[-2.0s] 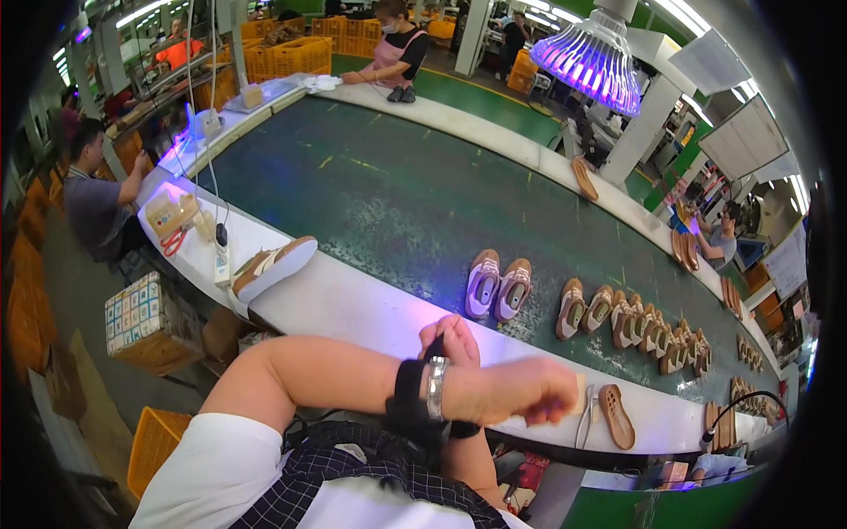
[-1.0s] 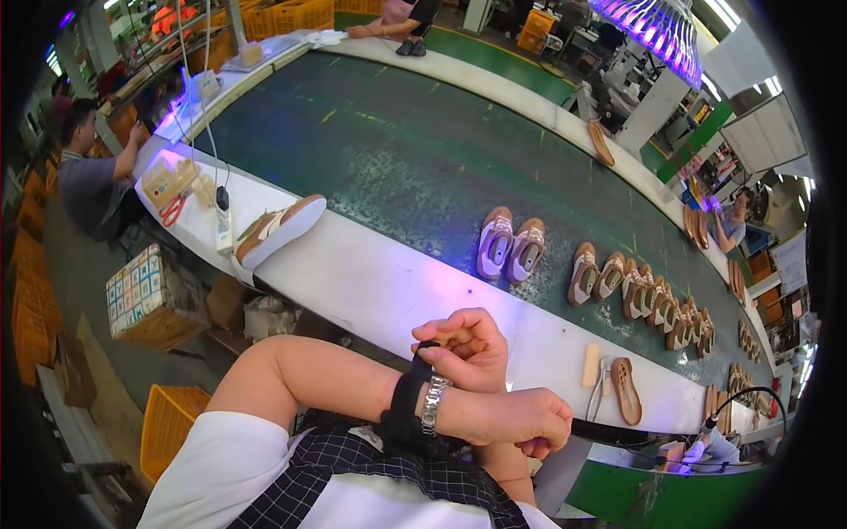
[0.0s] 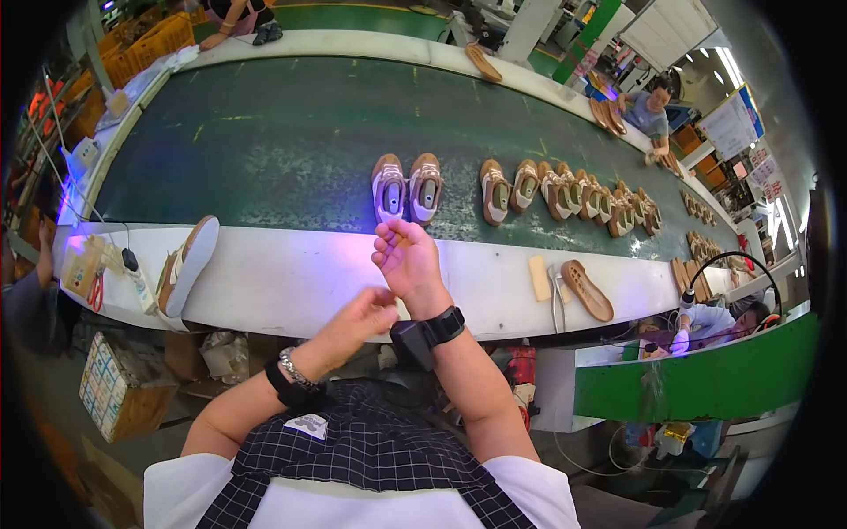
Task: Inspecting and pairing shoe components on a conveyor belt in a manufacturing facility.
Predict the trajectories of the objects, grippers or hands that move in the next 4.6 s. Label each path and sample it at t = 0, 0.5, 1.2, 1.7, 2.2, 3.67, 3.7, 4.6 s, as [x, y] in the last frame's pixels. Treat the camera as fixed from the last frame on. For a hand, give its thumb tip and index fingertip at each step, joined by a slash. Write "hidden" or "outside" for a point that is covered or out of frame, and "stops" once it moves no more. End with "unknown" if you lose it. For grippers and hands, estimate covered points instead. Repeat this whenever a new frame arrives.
brown and white sneaker: [388, 189] [388, 189] [388, 189] [388, 189] [381, 203] [310, 253] stops
brown and white sneaker: [425, 188] [425, 188] [425, 188] [425, 188] [428, 203] [373, 258] [374, 258] [433, 245]
brown and white sneaker: [494, 192] [494, 192] [494, 192] [494, 192] [494, 192] [434, 253] [436, 252] [487, 236]
left hand: [393, 308]/[401, 304] [413, 332]/[417, 332] [338, 199]/[349, 201] [390, 214]/[356, 194] [384, 215]/[367, 202] [383, 299]/[353, 265] [383, 296]/[352, 266] [412, 263]/[409, 236]
right hand: [401, 221]/[391, 223] [408, 233]/[413, 230] [359, 317]/[344, 312] [421, 200]/[444, 193] [429, 212]/[425, 206] [444, 290]/[454, 259] [444, 288]/[453, 261] [513, 266]/[495, 235]

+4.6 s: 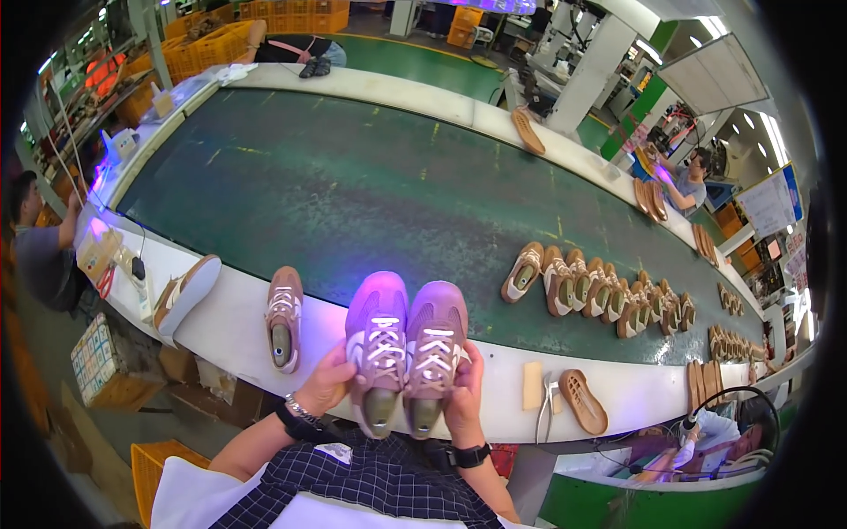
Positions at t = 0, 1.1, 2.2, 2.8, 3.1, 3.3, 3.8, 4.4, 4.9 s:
brown and white sneaker: [377, 352] [345, 339] [354, 344] [346, 344] [352, 351] [377, 369] [361, 222] [356, 194] [350, 195]
brown and white sneaker: [433, 356] [461, 358] [475, 372] [475, 368] [459, 370] [427, 371] [420, 213] [396, 183] [396, 183]
left hand: [353, 364]/[368, 330] [326, 337]/[330, 321] [341, 346]/[344, 327] [339, 348]/[338, 326] [341, 350]/[349, 330] [359, 362]/[378, 359] [339, 225]/[355, 227] [318, 348]/[309, 334] [306, 349]/[278, 319]
right hand: [456, 388]/[460, 344] [475, 358]/[469, 341] [483, 374]/[480, 355] [478, 372]/[479, 351] [474, 373]/[462, 353] [445, 373]/[424, 366] [444, 217]/[426, 214] [425, 284]/[422, 285] [338, 209]/[374, 193]

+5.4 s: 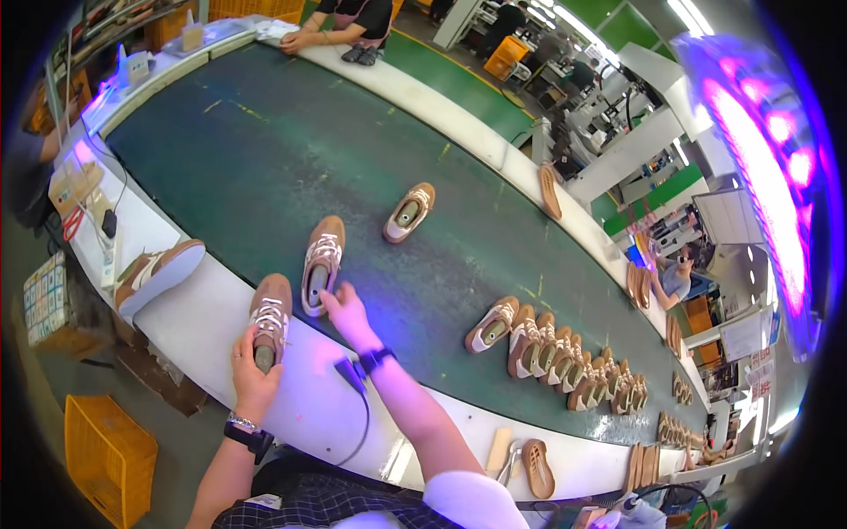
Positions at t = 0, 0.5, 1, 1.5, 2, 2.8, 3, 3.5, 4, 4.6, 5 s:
brown and white sneaker: [269, 324] [271, 324] [283, 356] stops
brown and white sneaker: [322, 264] [303, 257] stops
left hand: [276, 366]/[253, 328] [279, 359]/[262, 323] [391, 524]/[413, 509] outside [415, 508]/[404, 503] [495, 485]/[495, 485] [503, 456]/[505, 455] [491, 411]/[479, 408] [454, 476]/[467, 434] [481, 472]/[485, 424] [489, 439]/[498, 433]
right hand: [325, 290]/[342, 283] [585, 358]/[580, 346] [682, 400]/[675, 402] [735, 397]/[727, 388] [618, 420]/[609, 415] [549, 407]/[541, 406] [508, 445]/[497, 442] [498, 437]/[491, 431] [525, 425]/[511, 428] [475, 463]/[455, 453] [475, 421]/[478, 394]

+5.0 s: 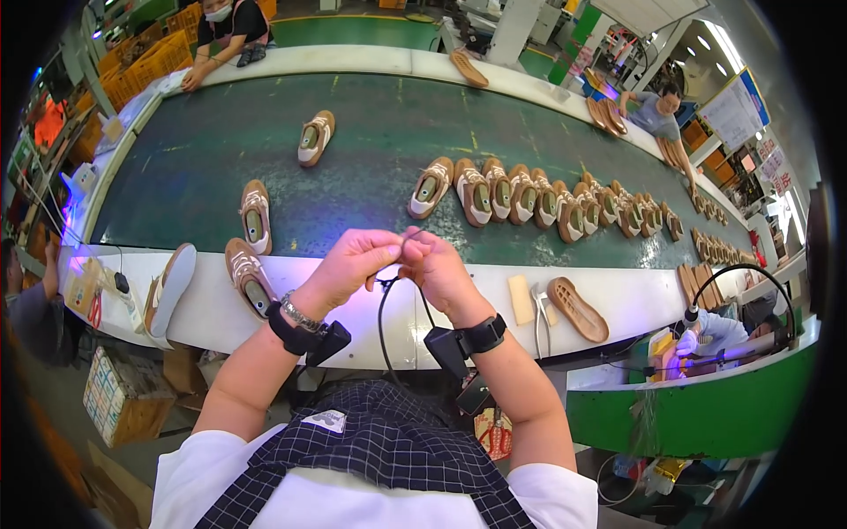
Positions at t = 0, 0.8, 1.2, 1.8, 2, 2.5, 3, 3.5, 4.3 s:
left hand: [397, 251]/[414, 248] [465, 381]/[481, 367] [421, 353]/[435, 342] [410, 331]/[406, 323] [435, 379]/[428, 366] [523, 464]/[513, 458] [546, 374]/[589, 317] [571, 371]/[591, 333] [478, 453]/[507, 430]
right hand: [400, 252]/[399, 231] [373, 274]/[381, 265] [411, 200]/[407, 200] [439, 186]/[433, 184] [505, 145]/[499, 141] [558, 104]/[551, 105] [475, 175]/[474, 178] [410, 179]/[410, 177] [492, 121]/[493, 125]

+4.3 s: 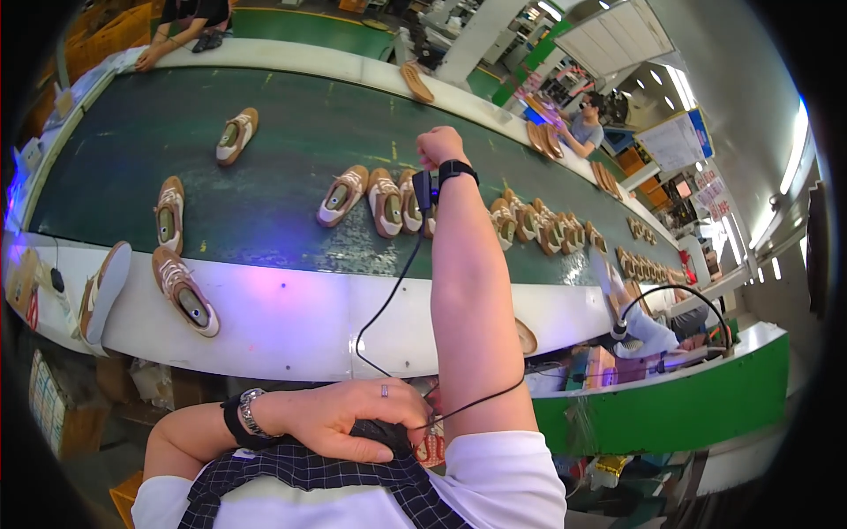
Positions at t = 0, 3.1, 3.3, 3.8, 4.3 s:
right hand: [422, 141]/[422, 144] [434, 173]/[426, 169] [424, 148]/[419, 149] [482, 135]/[478, 138] [451, 192]/[451, 187]

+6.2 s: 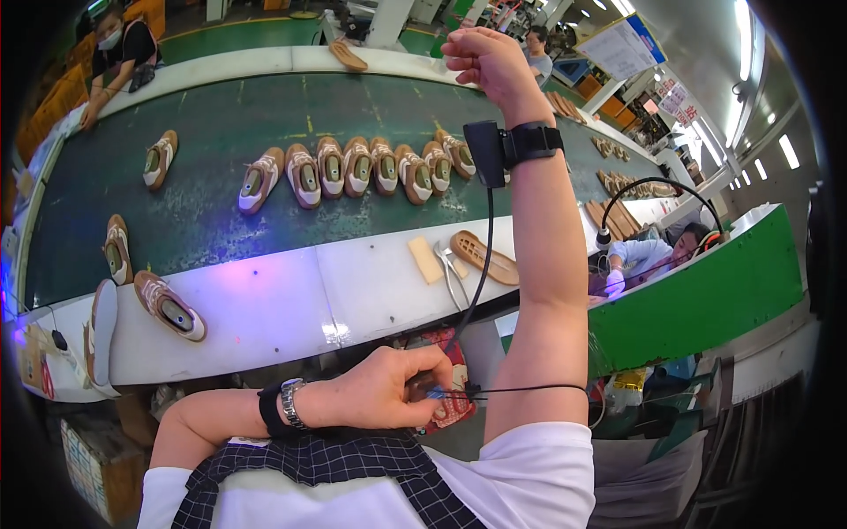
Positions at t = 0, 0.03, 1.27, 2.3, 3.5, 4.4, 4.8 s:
left hand: [435, 408]/[444, 389] [433, 407]/[443, 391] [585, 500]/[613, 481] [483, 449]/[503, 447] [470, 393]/[482, 373] [478, 375]/[497, 370] [473, 381]/[486, 372]
right hand: [458, 33]/[451, 35] [456, 35]/[450, 38] [325, 232]/[328, 234] unknown

